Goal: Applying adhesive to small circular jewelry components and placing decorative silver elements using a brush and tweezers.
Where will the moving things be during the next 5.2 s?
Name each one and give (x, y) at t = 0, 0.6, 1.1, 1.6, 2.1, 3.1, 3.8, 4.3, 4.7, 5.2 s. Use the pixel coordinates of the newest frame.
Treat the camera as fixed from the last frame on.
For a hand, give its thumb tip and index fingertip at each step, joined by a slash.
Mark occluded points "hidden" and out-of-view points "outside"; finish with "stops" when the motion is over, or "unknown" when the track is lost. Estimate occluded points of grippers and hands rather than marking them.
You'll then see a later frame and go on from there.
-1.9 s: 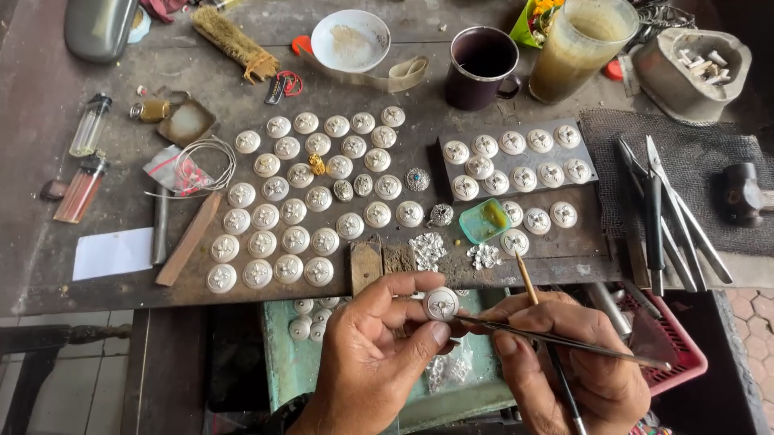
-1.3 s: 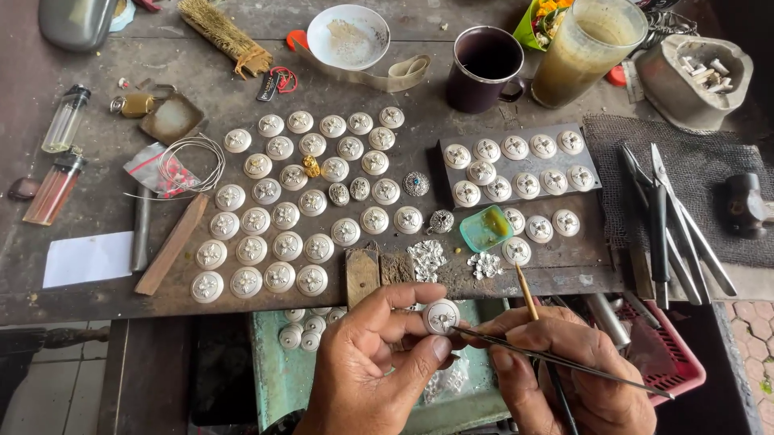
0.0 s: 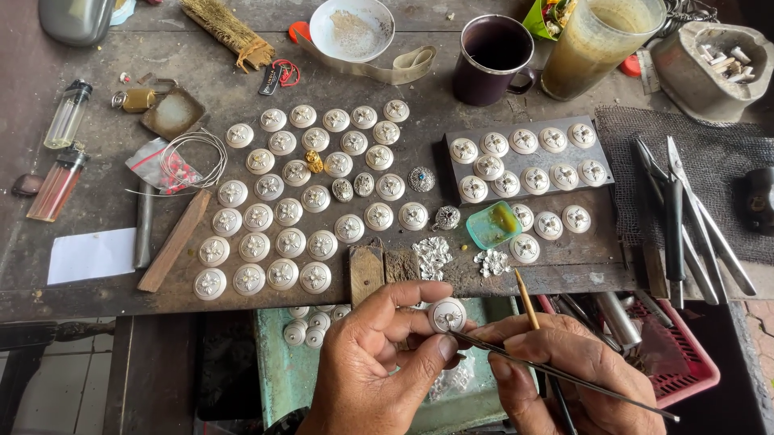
round domed silver jewelry piece: (447, 315) (448, 316) (450, 318) (454, 326) (457, 333) stops
thin black-handled brush: (544, 354) (554, 351) (625, 358) outside (714, 288) (587, 258) (609, 312) (580, 326) stops
flat steel tweezers: (562, 375) (571, 371) (658, 373) (740, 183) (732, 195) stops
left hand: (452, 343)/(450, 292) (452, 344)/(450, 291) (454, 345)/(451, 295) (469, 354)/(458, 301) (468, 355)/(459, 305) (471, 360)/(461, 309) stops
right hand: (494, 362)/(510, 348) (506, 354)/(524, 345) (584, 356)/(591, 329) (756, 210)/(763, 193) (642, 255)/(603, 239) (548, 243)/(546, 229) (563, 328)/(561, 313) (526, 338)/(530, 331) stops

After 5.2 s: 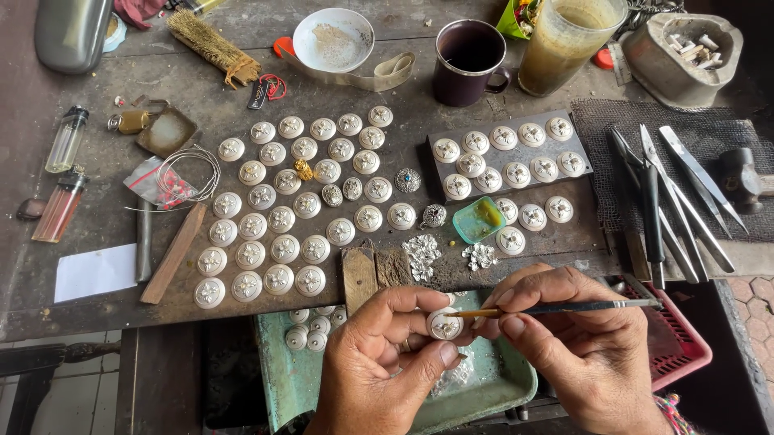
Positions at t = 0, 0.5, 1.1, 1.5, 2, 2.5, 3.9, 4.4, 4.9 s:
thin black-handled brush: (554, 307) (589, 308) outside outside (609, 272) (552, 278) (554, 280) stops
flat steel tweezers: (703, 178) (703, 178) (712, 174) (739, 146) (606, 249) (552, 270) (553, 265) (549, 267) (547, 273)
right hand: (506, 322)/(507, 315) (532, 313)/(538, 313) (742, 197)/(752, 183) (756, 174)/(770, 155) (568, 261)/(574, 238) (510, 268)/(520, 253) (508, 267)/(519, 252) (512, 271)/(520, 256) (508, 276)/(516, 258)

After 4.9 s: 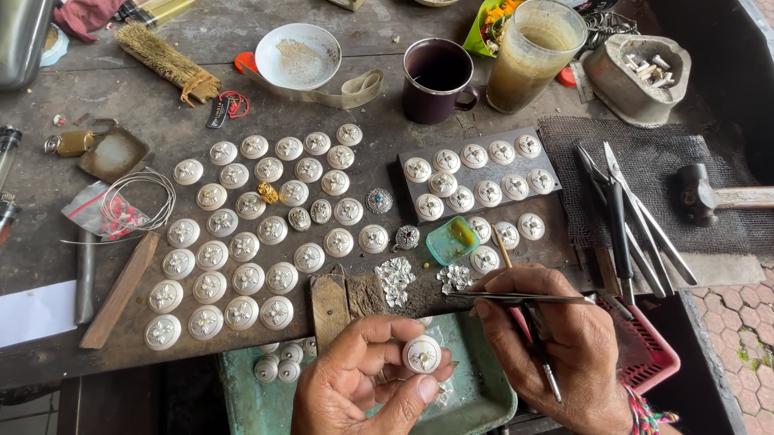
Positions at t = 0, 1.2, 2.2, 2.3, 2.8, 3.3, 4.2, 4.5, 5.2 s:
round domed silver jewelry piece: (422, 355) (408, 344) (428, 364) stops
thin black-handled brush: (527, 314) (526, 349) (536, 338) (536, 338) (536, 339) (536, 337) (537, 358) stops
flat steel tweezers: (522, 297) (509, 323) (511, 314) (511, 314) (508, 315) (511, 313) (529, 337) (536, 337) (536, 338)
left hand: (437, 377)/(422, 334) (417, 372)/(405, 322) (437, 388)/(429, 341) stops
right hand: (483, 305)/(491, 286) (474, 353)/(484, 334) (485, 345)/(491, 326) (485, 344)/(493, 322) (486, 342)/(491, 324) (484, 342)/(491, 320) (485, 364)/(505, 340) stops

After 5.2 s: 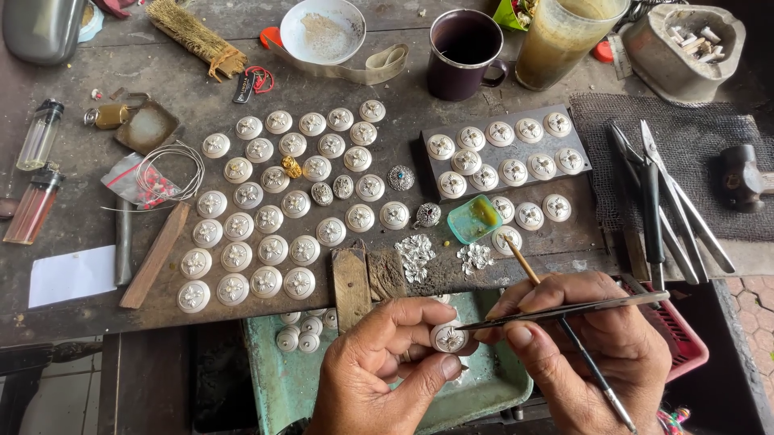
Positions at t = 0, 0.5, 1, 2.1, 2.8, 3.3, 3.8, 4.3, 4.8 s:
round domed silver jewelry piece: (449, 337) (448, 336) (447, 334) (447, 335) (448, 336) (449, 335) (443, 328) (454, 348) (456, 366)
thin black-handled brush: (568, 331) (566, 330) (565, 331) (567, 330) (565, 331) (564, 331) (600, 317) (656, 331) (659, 404)
flat steel tweezers: (562, 311) (560, 310) (560, 310) (561, 311) (561, 310) (559, 310) (592, 295) (654, 307) (661, 375)
left hand: (458, 365)/(450, 316) (458, 364)/(450, 314) (457, 362)/(449, 313) (458, 360)/(450, 314) (458, 362)/(450, 316) (460, 362)/(450, 315) (457, 354)/(444, 309) (468, 380)/(460, 331) (474, 396)/(462, 349)
right hand: (514, 333)/(536, 310) (511, 330)/(532, 308) (513, 330)/(535, 312) (511, 330)/(533, 312) (510, 331)/(535, 310) (507, 332)/(531, 310) (548, 308)/(570, 293) (594, 310)/(620, 288) (598, 375)/(624, 362)

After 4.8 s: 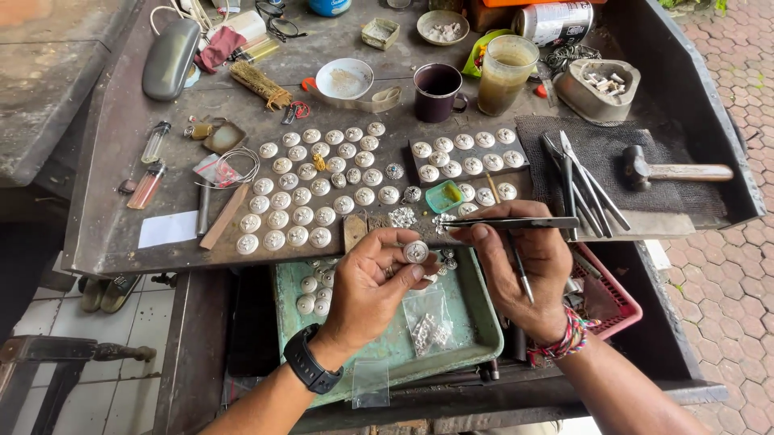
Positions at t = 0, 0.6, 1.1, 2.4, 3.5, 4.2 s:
thin black-handled brush: (512, 239) (475, 256) (467, 255) (468, 256) (496, 249) (478, 253)
flat steel tweezers: (510, 222) (476, 245) (469, 245) (470, 244) (495, 232) (481, 241)
right hand: (481, 228)/(493, 218) (447, 251)/(454, 236) (442, 251)/(446, 237) (442, 249)/(447, 237) (466, 241)/(477, 229) (454, 247)/(463, 236)

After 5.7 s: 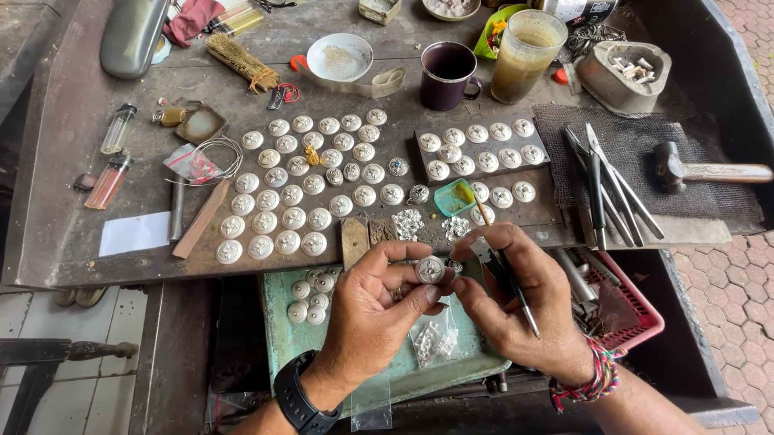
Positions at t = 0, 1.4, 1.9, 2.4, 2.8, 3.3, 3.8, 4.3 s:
round domed silver jewelry piece: (429, 269) (430, 267) (431, 267) (422, 261) (417, 255) (414, 244) stops
thin black-handled brush: (507, 266) hidden hidden hidden hidden (533, 234) (507, 236) (499, 233)
flat steel tweezers: (478, 254) hidden hidden hidden (626, 327) (522, 227) (490, 258) (483, 256)
left hand: (438, 289)/(429, 256) (439, 288)/(430, 257) (439, 289)/(430, 257) (432, 281)/(425, 249) (427, 276)/(418, 247) (421, 259)/(415, 233) (418, 254)/(413, 231) (417, 252)/(413, 229)

